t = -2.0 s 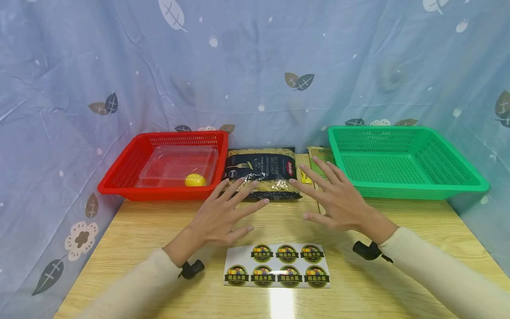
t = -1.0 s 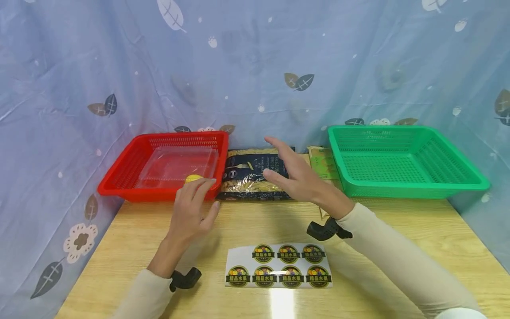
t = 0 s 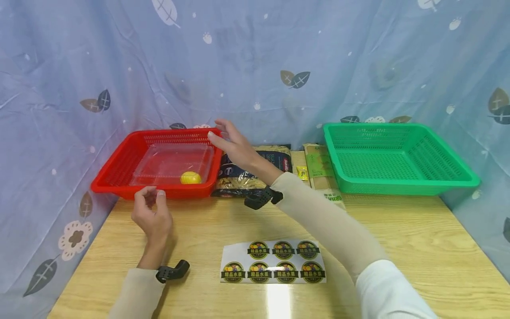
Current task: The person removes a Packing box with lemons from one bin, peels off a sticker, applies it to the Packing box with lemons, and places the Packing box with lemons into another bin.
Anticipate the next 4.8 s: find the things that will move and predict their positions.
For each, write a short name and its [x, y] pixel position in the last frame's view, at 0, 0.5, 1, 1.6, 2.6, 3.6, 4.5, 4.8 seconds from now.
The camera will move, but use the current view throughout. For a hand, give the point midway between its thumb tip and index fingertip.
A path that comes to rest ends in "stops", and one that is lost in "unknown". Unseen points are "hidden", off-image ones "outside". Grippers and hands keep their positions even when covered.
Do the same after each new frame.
clear plastic box with a lemon: [174, 165] [174, 165] [174, 165] [174, 165] [164, 165] [161, 153] [170, 150] [181, 150]
left hand: [155, 192] [146, 192] [144, 190] [138, 189] stops
right hand: [212, 126] [199, 127] [196, 136] [197, 143] [192, 161] [193, 144] [208, 134] [224, 131]

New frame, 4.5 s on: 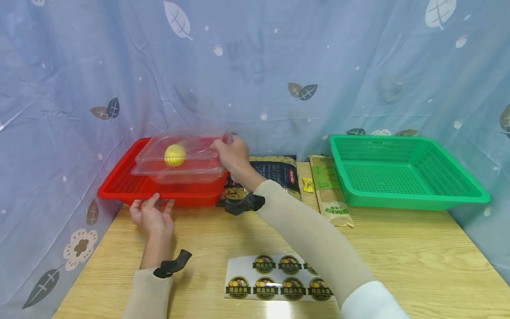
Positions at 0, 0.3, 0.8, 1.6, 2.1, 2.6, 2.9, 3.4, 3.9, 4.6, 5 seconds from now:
clear plastic box with a lemon: [180, 158] [192, 158] [222, 158] [258, 174] [266, 190] [270, 205] [272, 211] [273, 216] [273, 217] [274, 220] [275, 223]
right hand: [216, 143] [232, 139] [267, 142] [303, 162] [313, 180] [315, 195] [315, 201] [316, 206] [316, 208] stops

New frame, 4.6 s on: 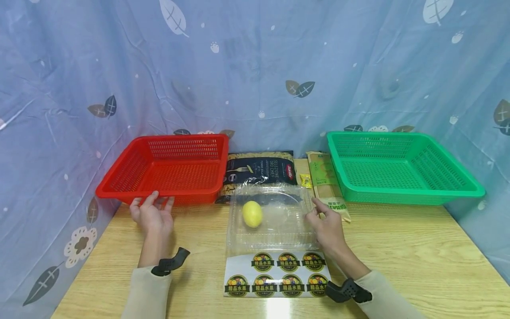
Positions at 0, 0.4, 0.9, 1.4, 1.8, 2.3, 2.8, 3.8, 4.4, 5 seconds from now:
left hand: [148, 191] [148, 194] [169, 201] [192, 212] [217, 235] [239, 259] [252, 281] [249, 281] [246, 284] [246, 283]
right hand: [313, 206] [313, 208] [317, 205] [325, 204] [316, 218] [298, 248] [279, 275] [267, 269] stops

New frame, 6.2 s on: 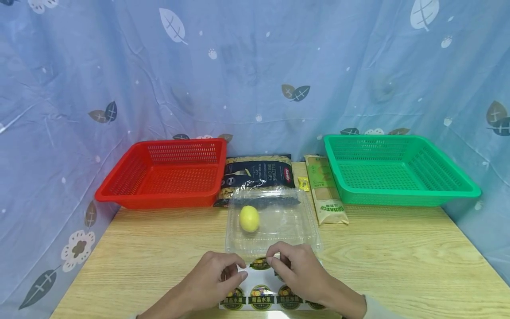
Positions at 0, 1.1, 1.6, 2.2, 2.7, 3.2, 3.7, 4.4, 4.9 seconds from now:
round black and gold fruit sticker: [261, 263] [269, 232] [271, 216] stops
left hand: [248, 275] [263, 233] [265, 218] [264, 216] [264, 218] [264, 218] [262, 218] [251, 214] [236, 204]
right hand: [268, 262] [278, 228] [276, 213] [275, 212] [275, 213] [274, 214] [273, 219] [275, 217] [281, 205]

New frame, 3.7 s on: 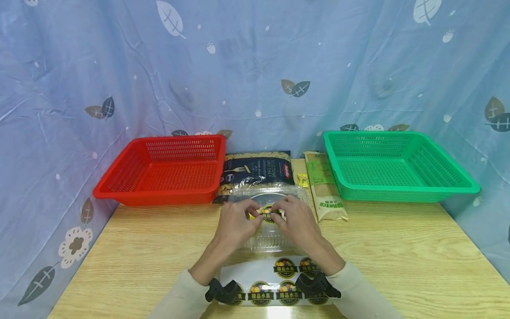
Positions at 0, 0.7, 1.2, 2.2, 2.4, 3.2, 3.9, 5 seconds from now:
clear plastic box with a lemon: [270, 218] [270, 218] [270, 218] [270, 218] [270, 218] [272, 219] [274, 219] [293, 193]
round black and gold fruit sticker: [269, 214] [270, 213] [270, 213] [270, 213] [270, 213] [269, 213] [271, 213] [290, 186]
left hand: [262, 215] [250, 211] [236, 201] [229, 206] [231, 207] [235, 210] [234, 209] [249, 183]
right hand: [273, 215] [274, 213] [280, 202] [394, 166] [409, 170] [434, 191] [435, 191] [438, 192]

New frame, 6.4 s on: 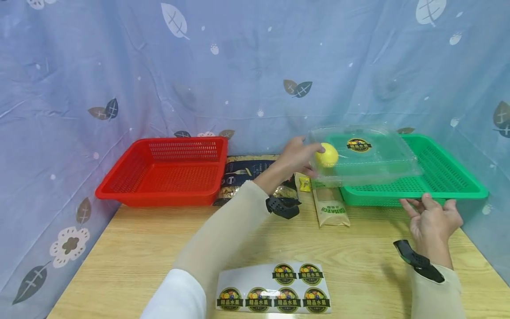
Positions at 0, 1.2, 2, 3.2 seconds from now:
clear plastic box with a lemon: [361, 156] [388, 162] [393, 171] [393, 171]
round black and gold fruit sticker: [359, 145] [388, 157] [393, 166] [393, 166]
left hand: [319, 142] [357, 158] [352, 170] [328, 172]
right hand: [447, 197] [447, 196] [449, 197] [444, 172]

